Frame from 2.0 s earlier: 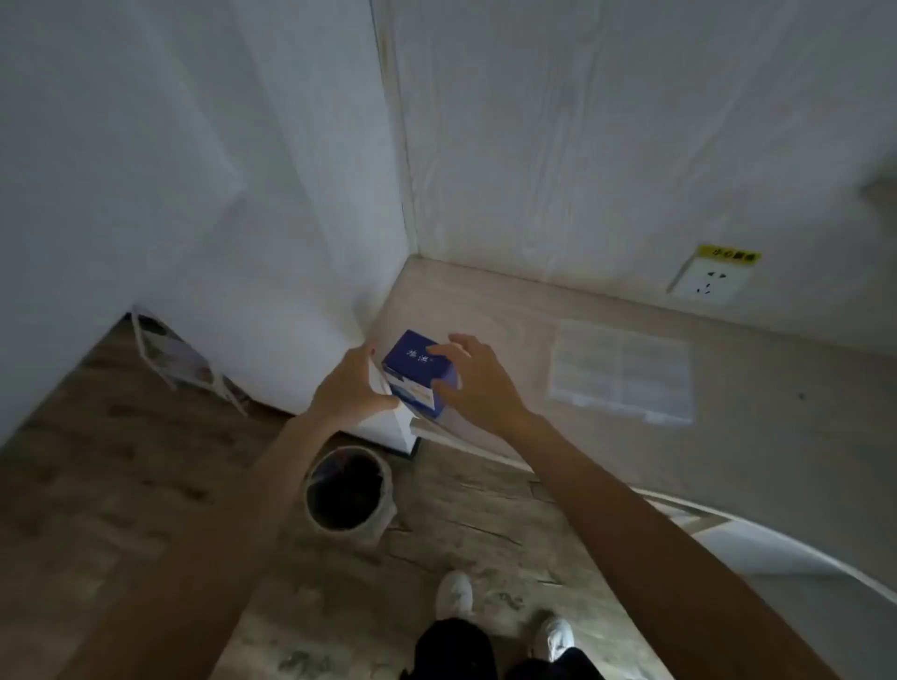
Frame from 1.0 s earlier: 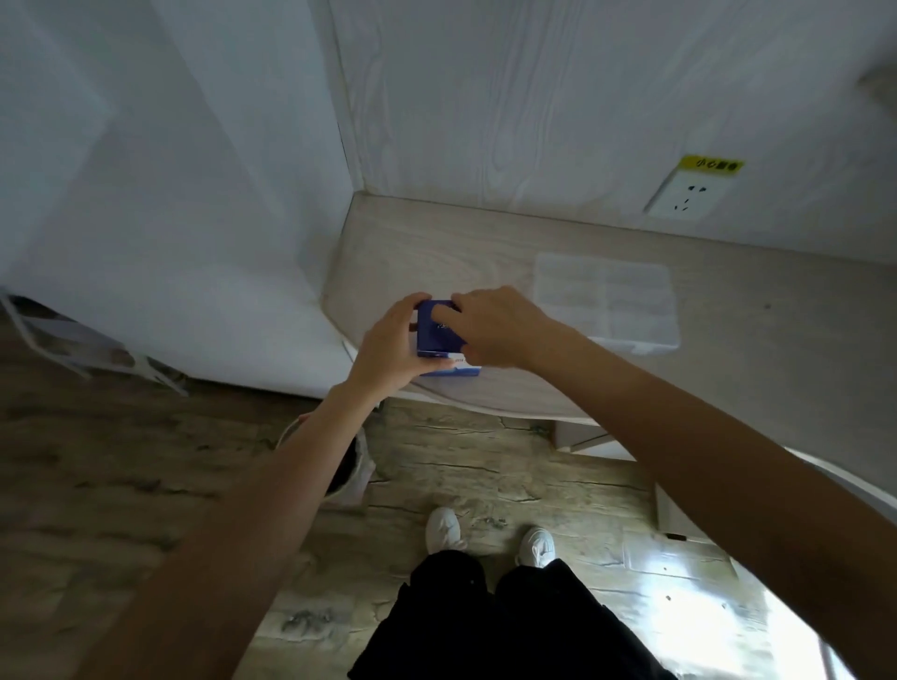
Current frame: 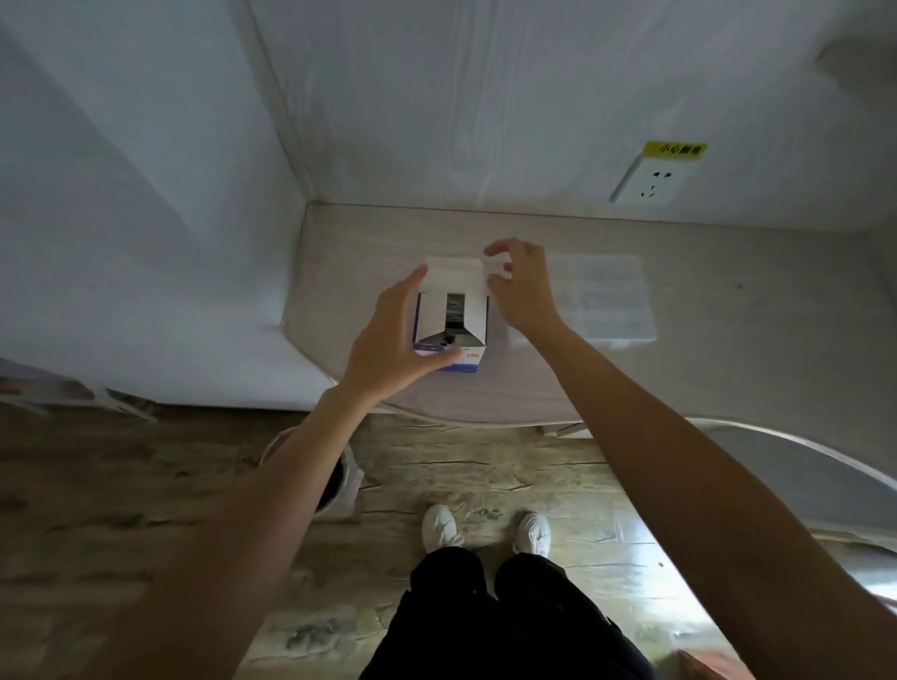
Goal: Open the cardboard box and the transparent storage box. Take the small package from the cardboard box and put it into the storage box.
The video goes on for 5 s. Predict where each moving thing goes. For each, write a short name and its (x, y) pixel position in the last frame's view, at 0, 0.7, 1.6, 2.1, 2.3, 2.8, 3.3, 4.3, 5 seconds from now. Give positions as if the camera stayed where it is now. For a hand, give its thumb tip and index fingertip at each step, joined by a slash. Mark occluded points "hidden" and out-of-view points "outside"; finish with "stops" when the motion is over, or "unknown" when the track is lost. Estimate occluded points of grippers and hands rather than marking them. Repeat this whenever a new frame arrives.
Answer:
blue and white cardboard box: (451, 327) (450, 323) (424, 302) stops
transparent compartment storage box: (591, 299) (591, 299) (591, 299) (578, 306) (580, 305) (600, 329) (587, 331) (590, 341) (590, 341)
left hand: (459, 348)/(422, 265) (414, 322)/(400, 284) (581, 348)/(575, 286) (549, 351)/(553, 292) (551, 353)/(554, 296) (549, 336)/(500, 316) (518, 358)/(499, 324) (431, 315)/(395, 266) (429, 314)/(400, 271)
right hand: (494, 280)/(483, 257) (493, 317)/(487, 301) (603, 342)/(608, 276) (596, 362)/(588, 289) (599, 361)/(588, 290) (655, 305)/(640, 282) (643, 244)/(645, 220) (413, 279)/(425, 256) (415, 279)/(429, 250)

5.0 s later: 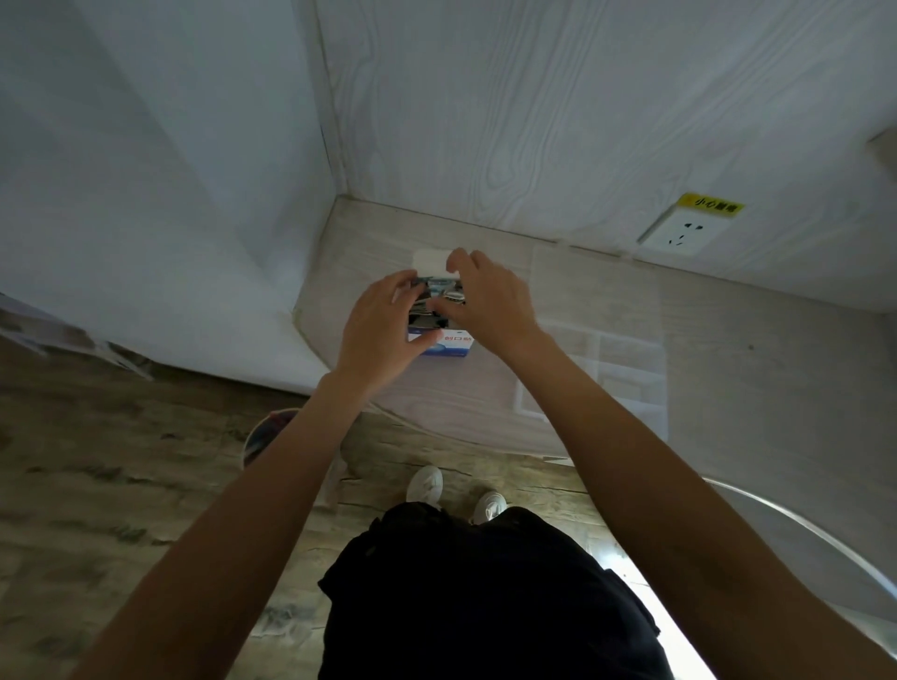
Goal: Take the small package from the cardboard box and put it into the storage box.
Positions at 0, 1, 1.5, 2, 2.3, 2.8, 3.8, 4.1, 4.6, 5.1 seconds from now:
bunch of green and white packets: hidden (535, 281) (609, 342) (566, 352) (549, 354) (510, 363) (535, 334) (509, 340) stops
small green and white packet: hidden hidden hidden (592, 380) (579, 375) (552, 345) (559, 345) (561, 345) hidden hidden
small green and white packet: hidden hidden hidden hidden hidden hidden (579, 345) (587, 332) (545, 342) (539, 345)
left hand: (441, 330)/(419, 283) (477, 247)/(471, 209) (627, 365)/(622, 345) (589, 362)/(584, 355) (567, 367)/(561, 358) (528, 370)/(516, 364) (549, 340)/(550, 338) (521, 344)/(522, 346) (524, 343)/(525, 351) (524, 347)/(521, 358)
right hand: (433, 294)/(451, 268) (564, 257)/(562, 264) (642, 349)/(647, 327) (617, 358)/(616, 343) (603, 356)/(601, 347) (574, 333)/(580, 335) (600, 333)/(594, 329) (597, 336)/(602, 326) (561, 328)/(549, 326) (558, 334)/(549, 334)

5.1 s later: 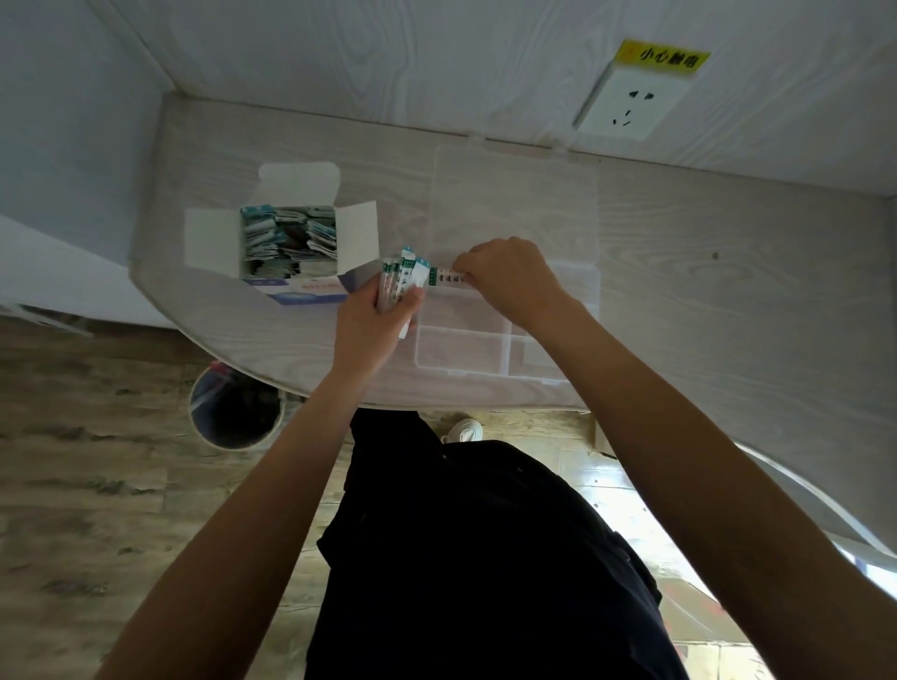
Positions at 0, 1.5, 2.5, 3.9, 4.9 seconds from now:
bunch of green and white packets: (401, 283) (463, 284) (481, 292) (466, 283) (439, 293)
small green and white packet: (448, 278) (495, 281) (495, 281) hidden hidden
small blue and white packet: hidden hidden (518, 260) (535, 284) (578, 290)
left hand: (417, 286)/(413, 300) (470, 276)/(484, 276) (492, 285)/(503, 285) (474, 273)/(484, 269) (456, 281)/(463, 280)
right hand: (467, 262)/(461, 263) (556, 268)/(555, 272) (530, 250)/(527, 244) (559, 271)/(563, 290) (478, 272)/(486, 254)

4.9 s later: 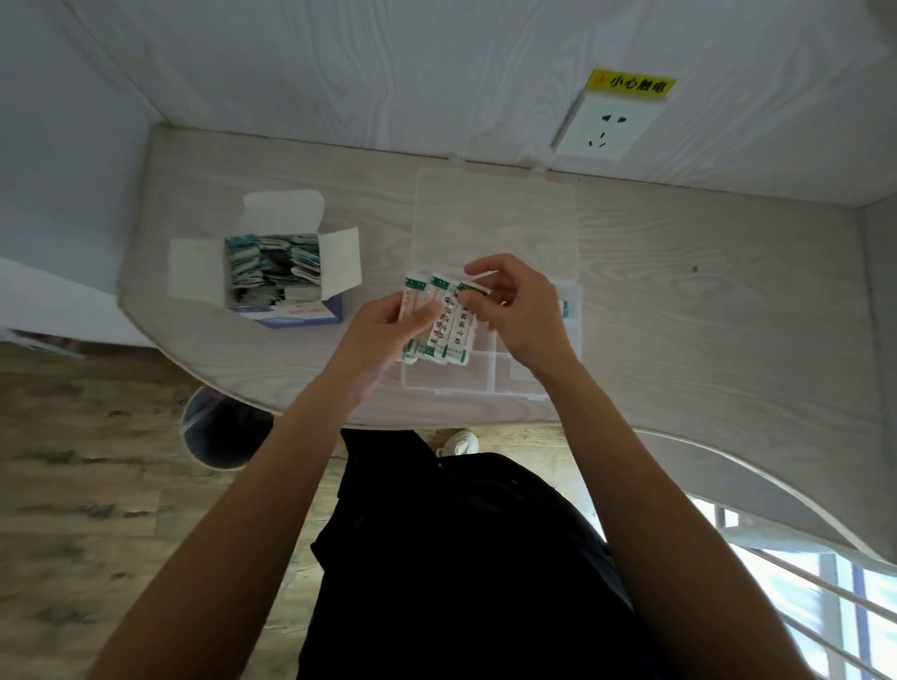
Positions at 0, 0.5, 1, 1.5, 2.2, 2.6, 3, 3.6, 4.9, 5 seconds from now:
bunch of green and white packets: (423, 314) (415, 314) (426, 302) (431, 304) (436, 290) (430, 285) (411, 283) (388, 284) stops
small stack of green and white packets: (461, 327) (455, 325) (469, 320) (476, 317) (467, 322) (461, 315) (460, 305) (438, 289) (431, 295) (430, 295)
left hand: (440, 303)/(447, 301) (428, 303)/(442, 299) (450, 301)/(455, 296) (434, 295)/(453, 299) (453, 299)/(460, 287) (443, 291)/(452, 280) (424, 284)/(435, 280) (421, 304)/(397, 292) (416, 306)/(405, 288) (416, 308)/(405, 290)
right hand: (461, 293)/(469, 275) (455, 295)/(460, 276) (471, 294)/(464, 279) (486, 297)/(487, 297) (468, 304)/(469, 300) (468, 297)/(473, 297) (472, 289)/(476, 295) (457, 282)/(461, 273) (456, 283)/(442, 274) (452, 285)/(436, 271)

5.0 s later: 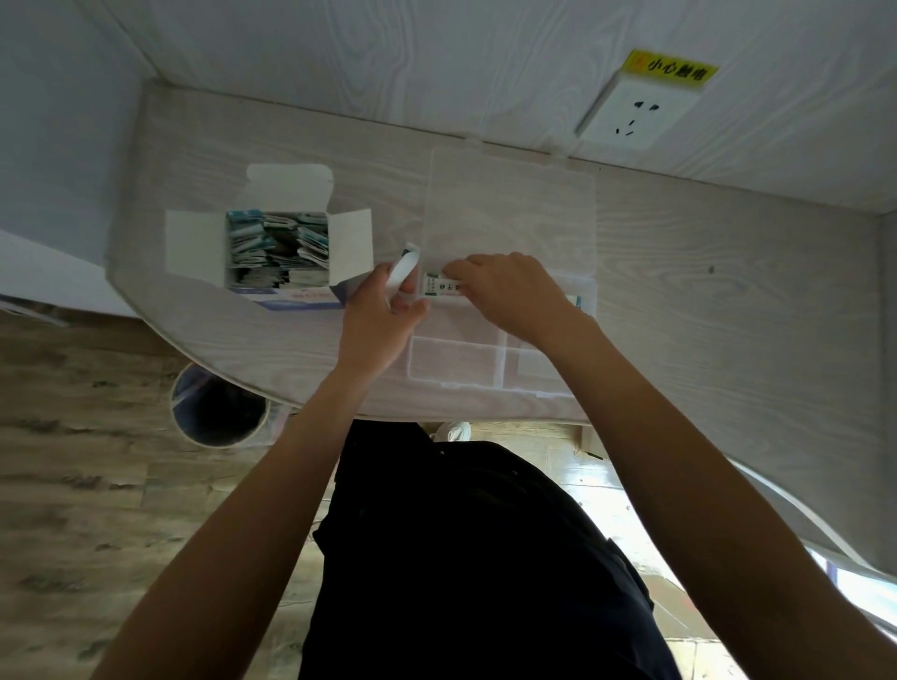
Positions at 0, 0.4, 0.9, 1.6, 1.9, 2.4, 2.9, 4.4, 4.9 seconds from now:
bunch of green and white packets: (402, 272) (402, 272) (400, 270) (416, 282) (441, 296) (413, 272) (418, 264) (473, 270) (459, 276)
small stack of green and white packets: (444, 286) (445, 286) (444, 285) (462, 293) stops
small blue and white packet: hidden hidden hidden hidden hidden (471, 272) (481, 268) (562, 295) (562, 295)
left hand: (425, 296)/(414, 277) (425, 296)/(416, 279) (424, 296)/(411, 274) (415, 274)/(432, 275) (457, 283)/(465, 288) (416, 268)/(419, 272) (425, 265)/(420, 269) (468, 275)/(463, 269) (445, 279)/(441, 263)
right hand: (464, 274)/(447, 258) (475, 274)/(456, 259) (481, 298)/(470, 284) (457, 264)/(454, 258) (465, 263)/(463, 274) (500, 270)/(504, 257) (520, 263)/(516, 258) (494, 270)/(490, 263) (489, 274)/(486, 266)

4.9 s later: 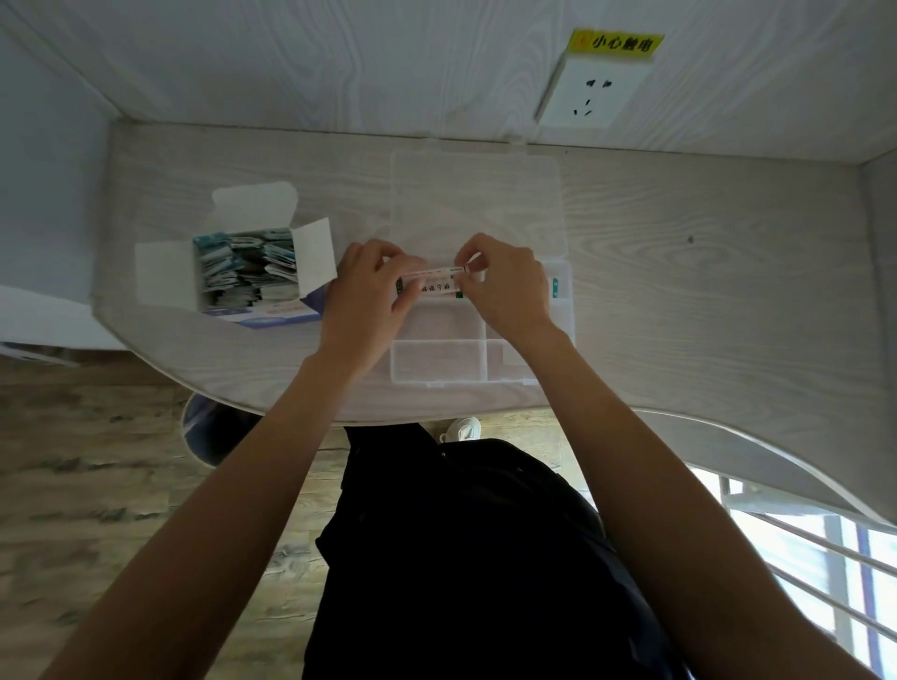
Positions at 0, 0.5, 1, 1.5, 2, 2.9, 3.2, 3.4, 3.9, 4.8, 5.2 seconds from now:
blue and white cardboard box: (255, 276) (255, 276) (255, 276) (255, 276) (255, 276) (249, 282) (247, 285) (251, 284) (253, 281) (267, 292) (267, 292)
bunch of white packets: hidden hidden hidden hidden hidden hidden hidden (246, 245) (253, 214) (461, 318) (495, 330)
left hand: (419, 280)/(414, 264) (414, 271)/(408, 261) (415, 271)/(401, 263) (409, 289)/(399, 266) (237, 303)/(164, 215) (266, 297)/(214, 227) (262, 299)/(211, 222) (262, 301)/(221, 233) (258, 297)/(213, 216) (473, 328)/(477, 311) (496, 324)/(503, 323)
right hand: (463, 270)/(460, 262) (459, 263)/(458, 269) (460, 267)/(460, 266) (475, 264)/(463, 255) (277, 248)/(276, 222) (267, 278)/(267, 278) (244, 260)/(245, 235) (232, 229)/(243, 225) (259, 168)/(271, 180) (482, 301)/(492, 292) (513, 326)/(521, 316)

